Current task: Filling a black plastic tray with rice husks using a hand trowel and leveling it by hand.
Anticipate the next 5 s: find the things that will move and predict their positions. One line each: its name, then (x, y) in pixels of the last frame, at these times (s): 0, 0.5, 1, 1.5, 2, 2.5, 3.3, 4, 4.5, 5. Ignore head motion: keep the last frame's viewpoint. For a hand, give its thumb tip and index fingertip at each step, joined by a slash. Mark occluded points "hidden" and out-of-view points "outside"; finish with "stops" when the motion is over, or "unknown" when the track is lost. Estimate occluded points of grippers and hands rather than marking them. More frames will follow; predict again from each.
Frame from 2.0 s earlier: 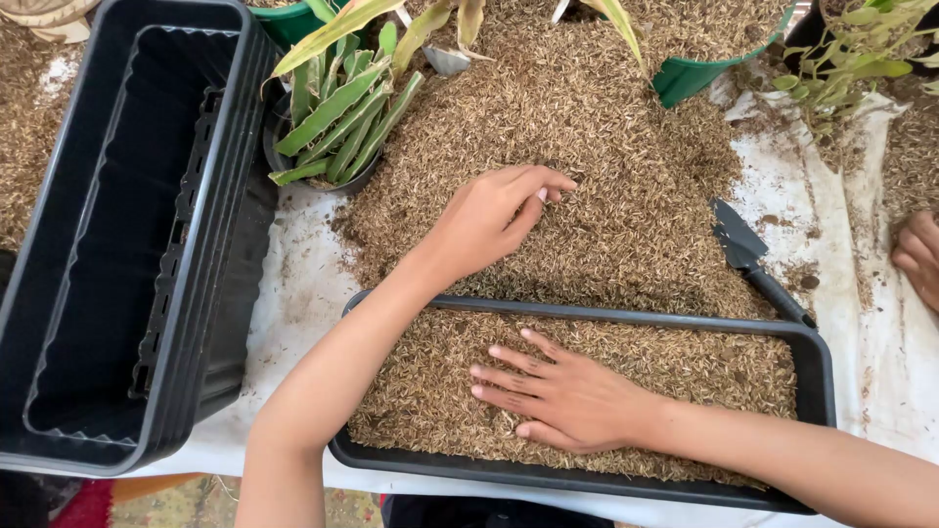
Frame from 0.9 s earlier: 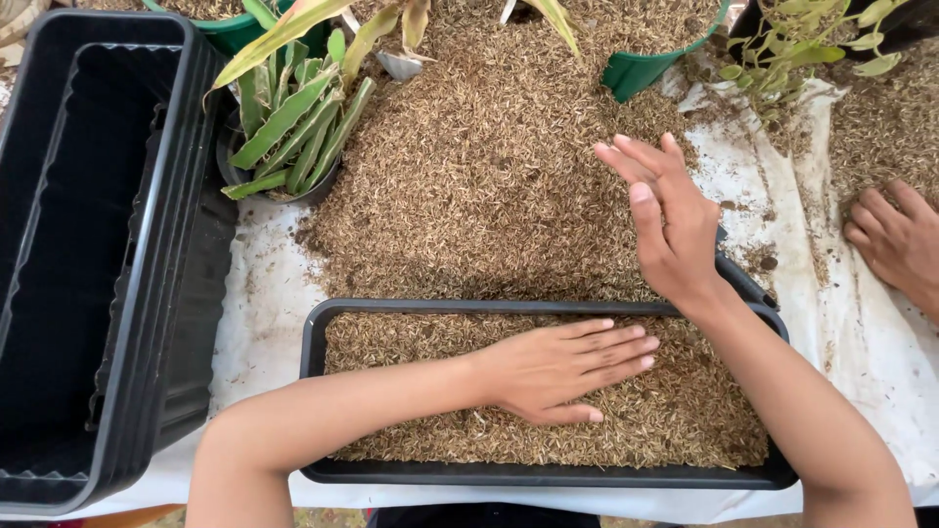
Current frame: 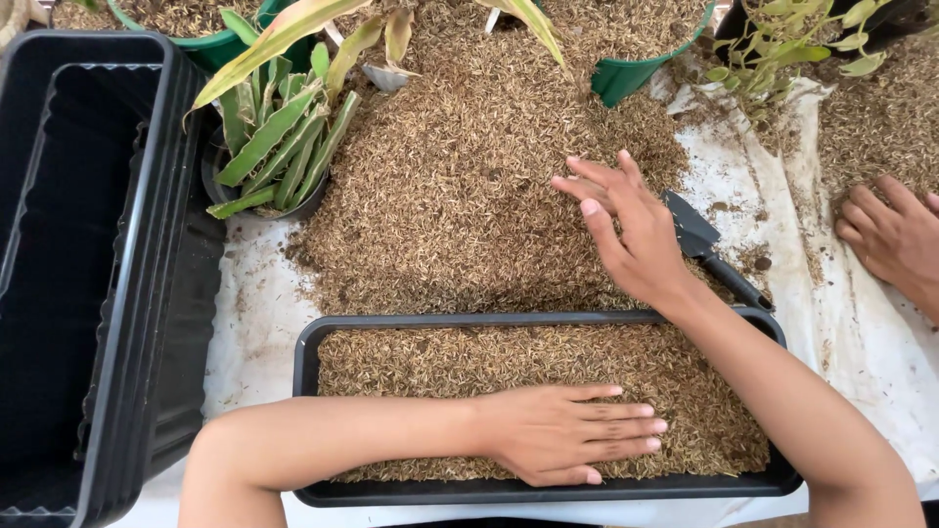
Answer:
left hand: (598, 480)/(656, 445) (595, 480)/(650, 450) (605, 454)/(656, 412) (628, 414)/(676, 372) (675, 408)/(712, 365) (718, 393)/(727, 365) (723, 447)/(761, 413) (726, 483)/(778, 472) (654, 480)/(709, 466) (591, 477)/(646, 448)
right hand: (584, 204)/(568, 167) (583, 203)/(570, 163) (590, 202)/(565, 176) (646, 164)/(625, 122) (672, 153)/(649, 108) (669, 155)/(649, 111) (647, 168)/(638, 121) (645, 170)/(636, 123) stops

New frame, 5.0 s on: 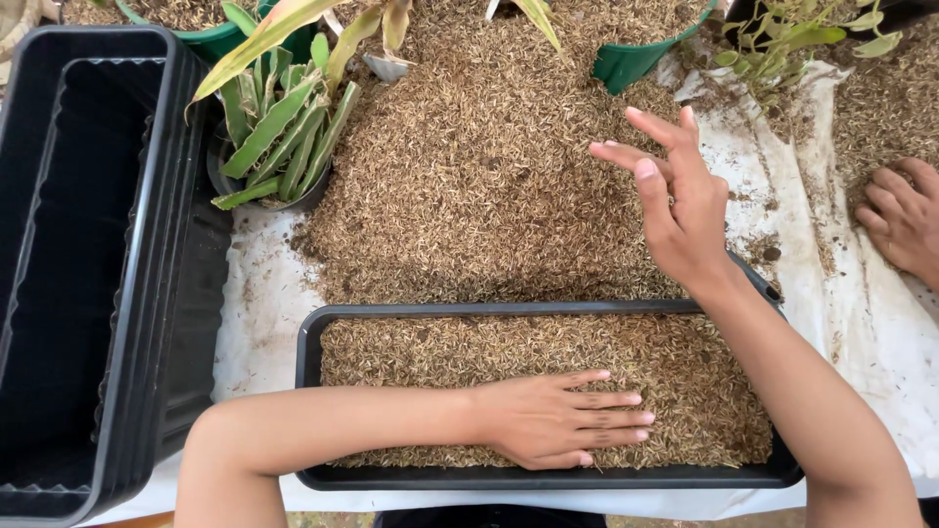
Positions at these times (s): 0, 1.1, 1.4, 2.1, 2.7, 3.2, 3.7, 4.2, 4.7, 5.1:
left hand: (589, 465)/(644, 438) (584, 408)/(630, 370) (589, 404)/(635, 365) (591, 445)/(641, 408) (589, 460)/(646, 429) (588, 463)/(644, 432) (590, 466)/(643, 434) (612, 418)/(660, 379) (676, 403)/(725, 363) (720, 393)/(741, 355)
right hand: (639, 160)/(630, 112) (624, 170)/(613, 124) (625, 170)/(613, 123) (624, 171)/(615, 123) (621, 172)/(612, 125) (624, 170)/(614, 124) (625, 171)/(613, 124) (642, 164)/(630, 115) (674, 148)/(666, 93) (669, 151)/(659, 107)

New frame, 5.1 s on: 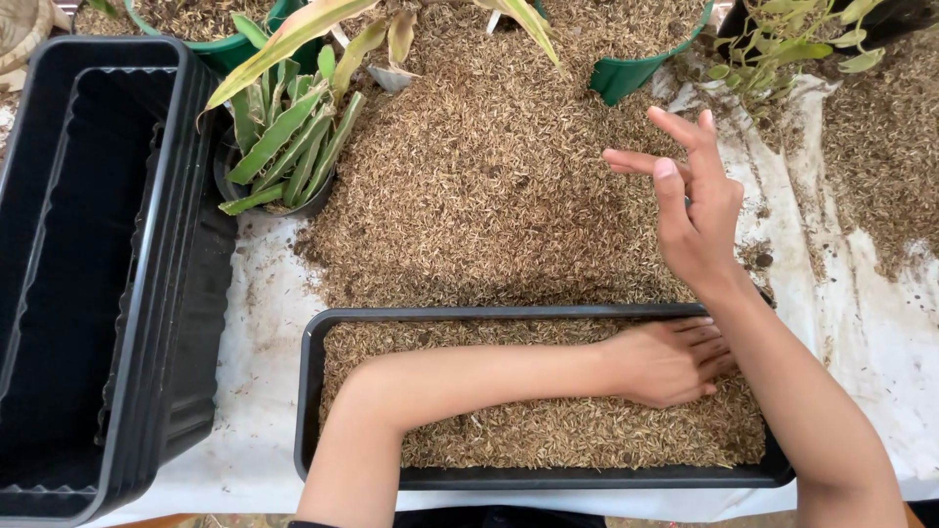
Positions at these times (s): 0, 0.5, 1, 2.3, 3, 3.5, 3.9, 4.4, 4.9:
left hand: (715, 395)/(735, 358) (719, 412)/(739, 377) (722, 469)/(771, 449) (584, 470)/(643, 445) (531, 327)/(560, 312) (463, 207)/(514, 189) (460, 215)/(503, 202) (420, 180)/(447, 161) (429, 187)/(454, 168)
right hand: (662, 158)/(652, 117) (656, 160)/(646, 118) (653, 164)/(639, 122) (646, 169)/(635, 122) (603, 213)/(585, 166) (446, 407)/(409, 378) (406, 421)/(372, 376) (365, 414)/(353, 360) (362, 461)/(336, 400)

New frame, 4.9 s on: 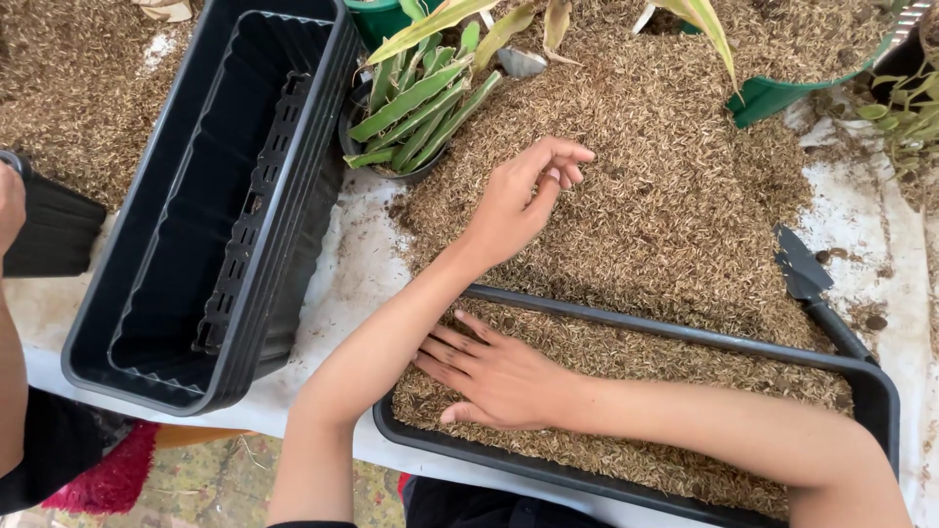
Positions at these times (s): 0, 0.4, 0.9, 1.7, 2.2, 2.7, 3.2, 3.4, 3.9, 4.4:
black hand trowel: (811, 290) (811, 290) (811, 290) (811, 290) (811, 290) (811, 290) (811, 290) (811, 290) (814, 291) (880, 238)
left hand: (555, 173)/(589, 158) (560, 177)/(590, 156) (561, 178)/(591, 158) (563, 179)/(594, 159) (564, 180)/(595, 160) (566, 179)/(595, 160) (564, 181)/(595, 162) (565, 183)/(595, 163) (567, 190)/(600, 172) (564, 192)/(598, 174)
right hand: (439, 422)/(417, 359) (442, 451)/(403, 402) (453, 465)/(406, 412) (500, 446)/(456, 410) (513, 449)/(463, 428) (536, 450)/(493, 408) (542, 424)/(505, 374) (591, 366)/(552, 342) (824, 311)/(850, 328) (930, 273)/outside

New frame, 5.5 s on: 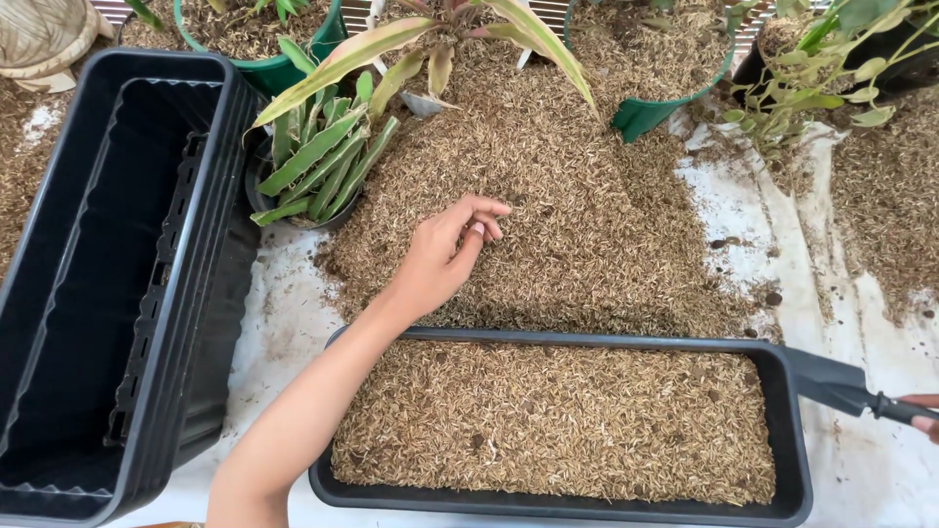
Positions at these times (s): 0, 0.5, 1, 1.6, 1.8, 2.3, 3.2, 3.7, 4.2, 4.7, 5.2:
black hand trowel: hidden (805, 372) (858, 399) (764, 302) (768, 261) (809, 282) (744, 235) (725, 263) (533, 375) (524, 359) (817, 239)
left hand: (477, 233)/(507, 218) (482, 233)/(511, 214) (481, 235)/(510, 216) (484, 239)/(513, 220) (483, 237)/(511, 216) (487, 236)/(516, 219) (482, 233)/(512, 215) (467, 221)/(497, 204) (455, 206)/(478, 187) (460, 210)/(483, 191) (467, 216)/(489, 196)

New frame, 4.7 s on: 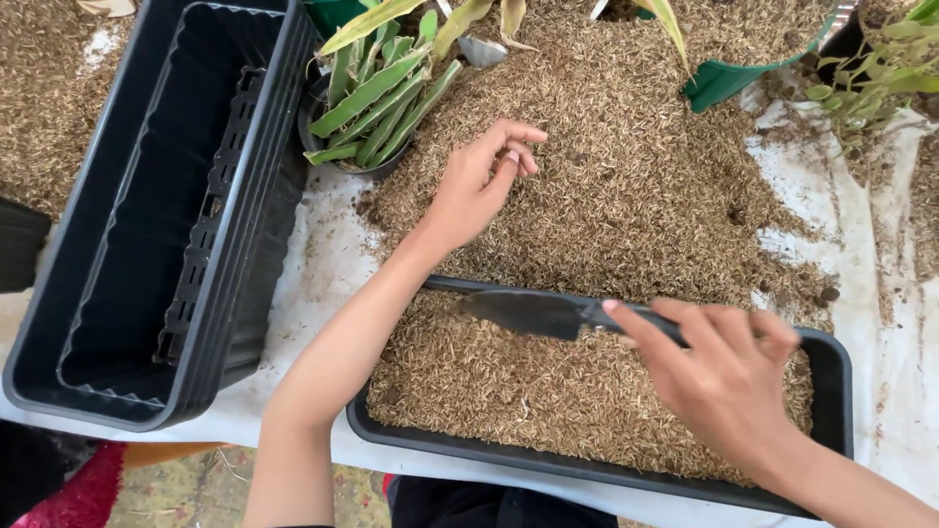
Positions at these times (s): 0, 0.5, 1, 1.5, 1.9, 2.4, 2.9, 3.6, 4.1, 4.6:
black hand trowel: (569, 315) (885, 233) (745, 205) (781, 213) (800, 220) (730, 310) (713, 311) (773, 266) (762, 238) (795, 234)
left hand: (516, 160)/(544, 140) (522, 166)/(549, 146) (523, 168)/(551, 150) (523, 169)/(553, 154) (522, 171)/(552, 154) (524, 173)/(553, 154) (523, 171)/(552, 156) (527, 173)/(555, 157) stops
right hand: (637, 324)/(624, 307) outside (750, 207)/(747, 193) (799, 218)/(795, 204) (824, 228)/(819, 209) (764, 331)/(747, 293) (784, 345)/(782, 306) (805, 290)/(797, 269) (759, 243)/(755, 228) (813, 241)/(808, 224)

